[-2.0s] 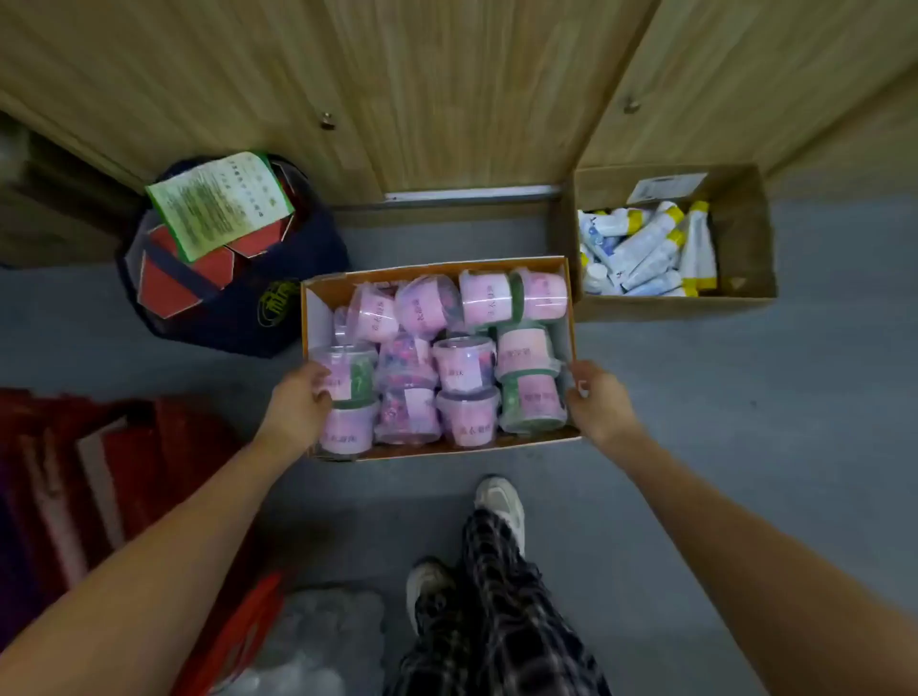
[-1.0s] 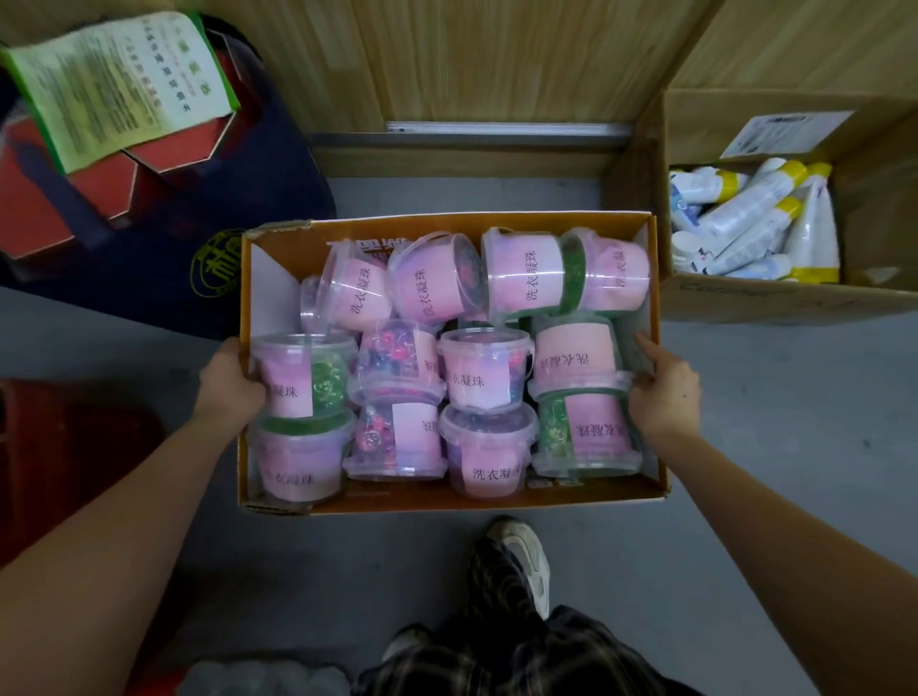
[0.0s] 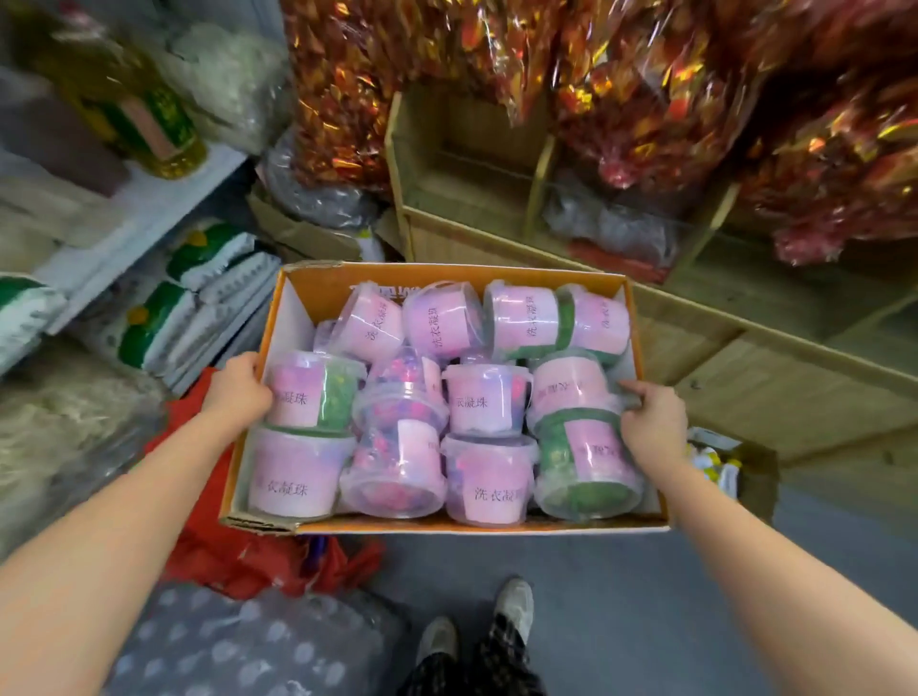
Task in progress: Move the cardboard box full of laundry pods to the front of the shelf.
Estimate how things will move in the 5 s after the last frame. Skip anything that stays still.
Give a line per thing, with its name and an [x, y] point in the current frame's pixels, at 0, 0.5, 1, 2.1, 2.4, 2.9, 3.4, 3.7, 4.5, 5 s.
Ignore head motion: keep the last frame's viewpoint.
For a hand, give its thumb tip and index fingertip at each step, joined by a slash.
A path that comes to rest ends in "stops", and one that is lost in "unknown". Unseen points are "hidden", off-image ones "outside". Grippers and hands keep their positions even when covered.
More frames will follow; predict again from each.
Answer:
orange cardboard box of laundry pods: [449, 397] [283, 322] outside hidden hidden hidden hidden hidden hidden hidden
tub of green laundry pods: [294, 472] [100, 511] outside hidden hidden hidden hidden hidden hidden hidden
tub of pink and blue laundry pods: [394, 468] [249, 435] outside hidden hidden hidden hidden hidden hidden hidden
tub of green laundry pods: [313, 392] [57, 395] outside hidden hidden hidden hidden hidden hidden hidden
tub of pink and blue laundry pods: [402, 390] [207, 342] outside hidden hidden hidden hidden hidden hidden hidden
left hand: [254, 390]/[272, 382] outside unknown
right hand: [635, 416]/[619, 381] [485, 217]/[472, 195] [90, 263]/[23, 240] unknown

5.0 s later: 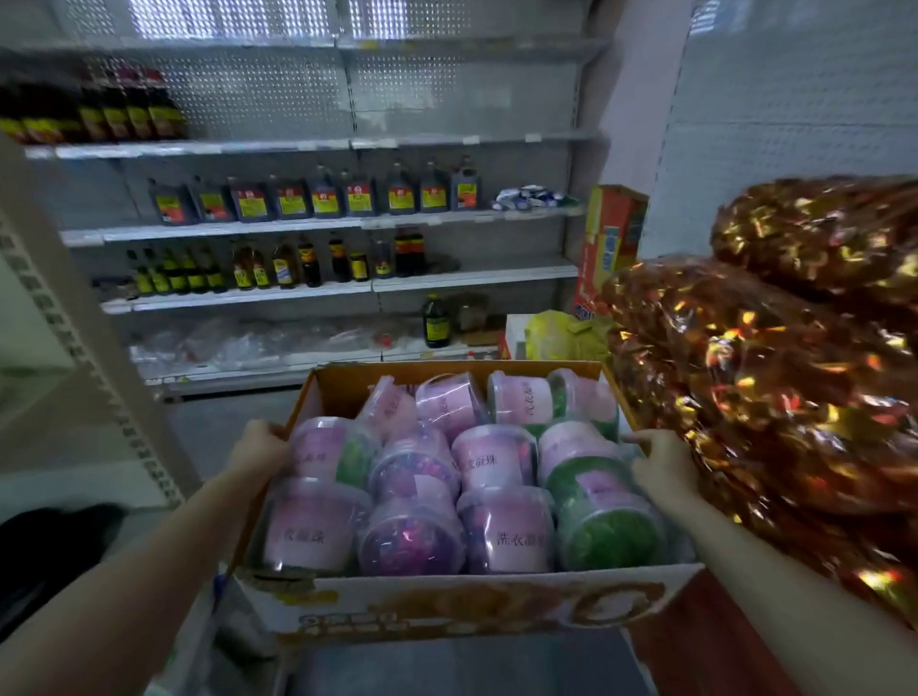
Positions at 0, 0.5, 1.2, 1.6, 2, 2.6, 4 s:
orange cardboard box of laundry pods: [466, 495] [414, 349] [422, 273] [448, 248] [474, 252] [512, 271] [523, 295]
tub of green laundry pods: [313, 527] [324, 376] [363, 284] [399, 255] [432, 253] [480, 263] [494, 285]
tub of pink and blue laundry pods: [412, 537] [383, 379] [401, 291] [428, 265] [454, 267] [491, 284] [502, 307]
tub of green laundry pods: [333, 451] [334, 326] [373, 253] [409, 229] [444, 231] [495, 243] [511, 265]
tub of pink and blue laundry pods: [415, 468] [384, 349] [405, 276] [435, 252] [465, 257] [509, 274] [522, 298]
left hand: [288, 447]/[296, 456] [300, 337]/[307, 336] [358, 256]/[359, 258] [398, 229]/[398, 231] [436, 235]/[437, 237] [495, 253]/[498, 254] [513, 276]/[516, 279]
right hand: [637, 462]/[622, 440] [514, 321]/[510, 312] [496, 264]/[494, 261] [512, 251]/[514, 245] [525, 259]/[530, 256] [536, 287]/[545, 289] [540, 315]/[543, 318]

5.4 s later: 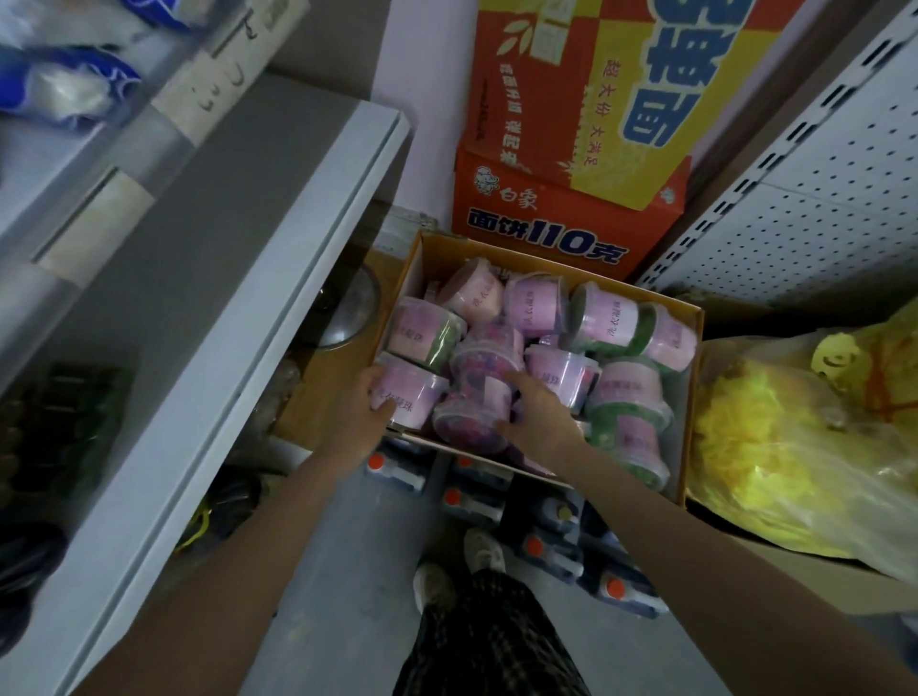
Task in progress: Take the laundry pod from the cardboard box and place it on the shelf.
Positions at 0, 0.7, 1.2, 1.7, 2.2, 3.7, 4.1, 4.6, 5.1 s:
tub of green laundry pods: [407, 392] [414, 381] [417, 381] [398, 371] [372, 339] hidden hidden hidden hidden
left hand: [395, 402]/[388, 373] [438, 405]/[382, 344] [433, 412]/[387, 350] [421, 408]/[368, 358] [405, 384]/[333, 335] unknown
right hand: [494, 424]/[501, 373] [497, 431]/[464, 372] [503, 421]/[453, 378] [491, 411]/[449, 379] [483, 438]/[461, 357] unknown

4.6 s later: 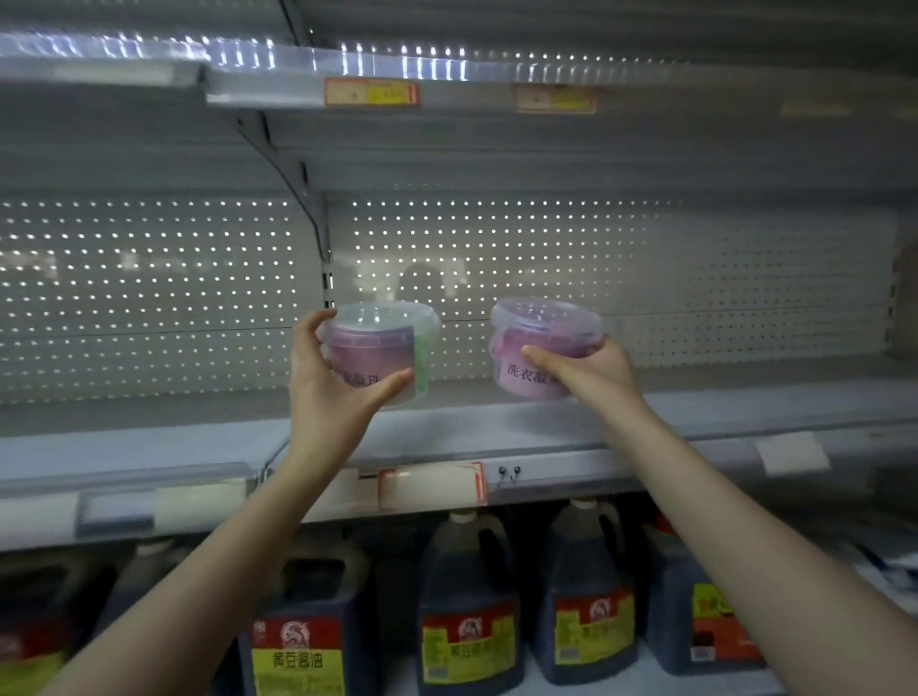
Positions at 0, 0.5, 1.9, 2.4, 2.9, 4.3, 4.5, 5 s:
tub of green laundry pods: [380, 350] [363, 342] [383, 380] [379, 373] [380, 370] [401, 380] [401, 380] hidden
tub of pink and blue laundry pods: [545, 347] [483, 340] [460, 377] [447, 368] [444, 366] [467, 375] [467, 375] hidden
left hand: [414, 374]/[338, 308] [392, 355]/[326, 301] [368, 375]/[361, 353] [366, 366]/[358, 346] [365, 360]/[358, 345] [559, 455]/[558, 427] [680, 521]/[673, 493] outside/[913, 688]
right hand: [523, 353]/[548, 335] [463, 341]/[480, 330] [467, 371]/[472, 347] [449, 362]/[458, 338] [446, 359]/[457, 341] [815, 482]/[789, 439] outside outside

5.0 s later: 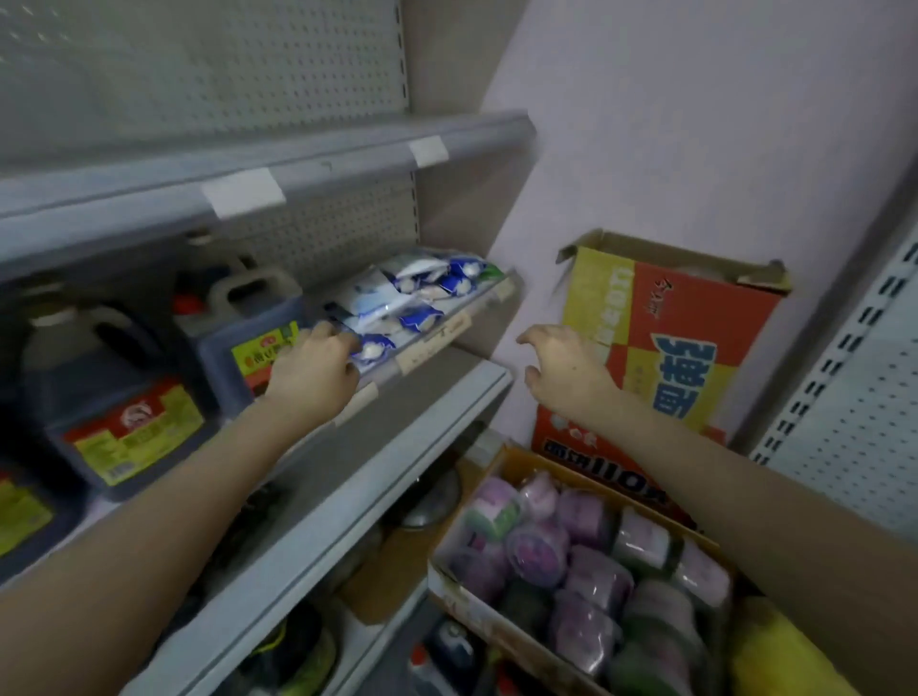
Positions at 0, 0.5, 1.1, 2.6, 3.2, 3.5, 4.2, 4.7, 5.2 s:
tub of green laundry pods: [493, 508] [493, 508] [500, 496] [482, 469] [422, 390] [364, 327] outside hidden hidden
tub of pink and blue laundry pods: [538, 551] [538, 551] [537, 541] [514, 543] [500, 417] [479, 334] [212, 164] outside outside
left hand: [346, 360]/[353, 346] [437, 449]/[442, 438] [501, 520]/[484, 484] [499, 503]/[459, 460] [451, 420]/[393, 378] [402, 358]/[319, 317] outside unknown
right hand: [533, 366]/[521, 338] [573, 478]/[567, 462] [560, 569]/[557, 529] [522, 569]/[519, 517] [481, 447]/[522, 406] [461, 365]/[497, 328] [180, 216]/[236, 145] outside outside

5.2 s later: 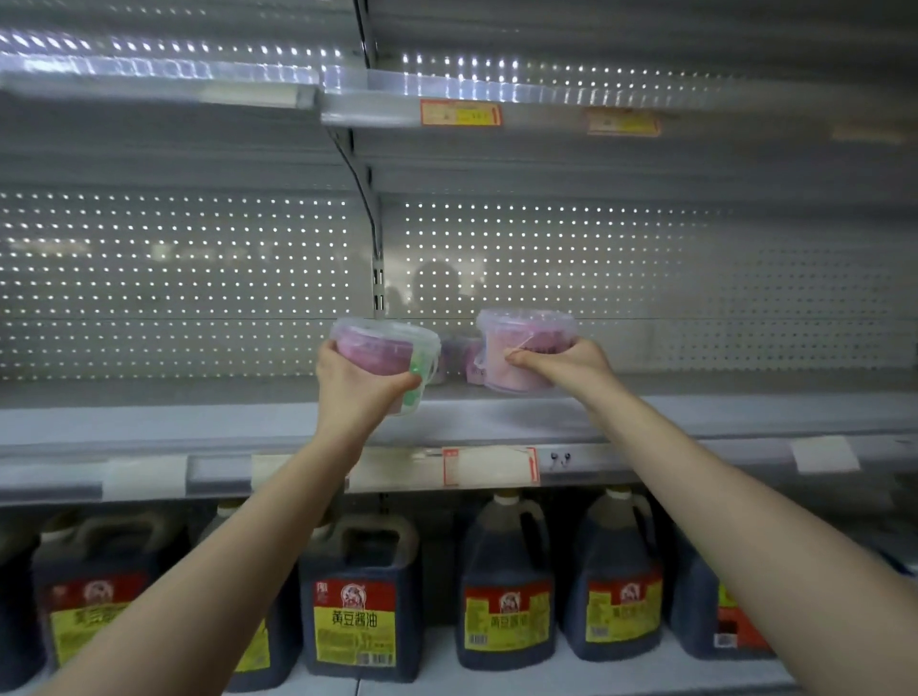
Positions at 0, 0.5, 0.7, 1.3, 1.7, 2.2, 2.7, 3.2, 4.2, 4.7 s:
tub of green laundry pods: [386, 359] [406, 363] [411, 370] [419, 374] [422, 369] [418, 370] [443, 385] hidden hidden hidden
tub of pink and blue laundry pods: [525, 349] [493, 370] [496, 376] [497, 372] [493, 371] [494, 369] [494, 369] [494, 369] hidden hidden
left hand: [421, 380]/[351, 339] [442, 369]/[368, 354] [444, 375]/[364, 360] [419, 406]/[399, 395] [427, 390]/[405, 378] [409, 386]/[390, 369] [543, 436]/[541, 411] outside/[898, 600] outside outside
right hand: [507, 354]/[534, 346] [486, 380]/[495, 371] [488, 387]/[508, 376] [501, 377]/[527, 364] [498, 383]/[519, 369] [528, 383]/[551, 354] [750, 468]/[746, 430] outside unknown

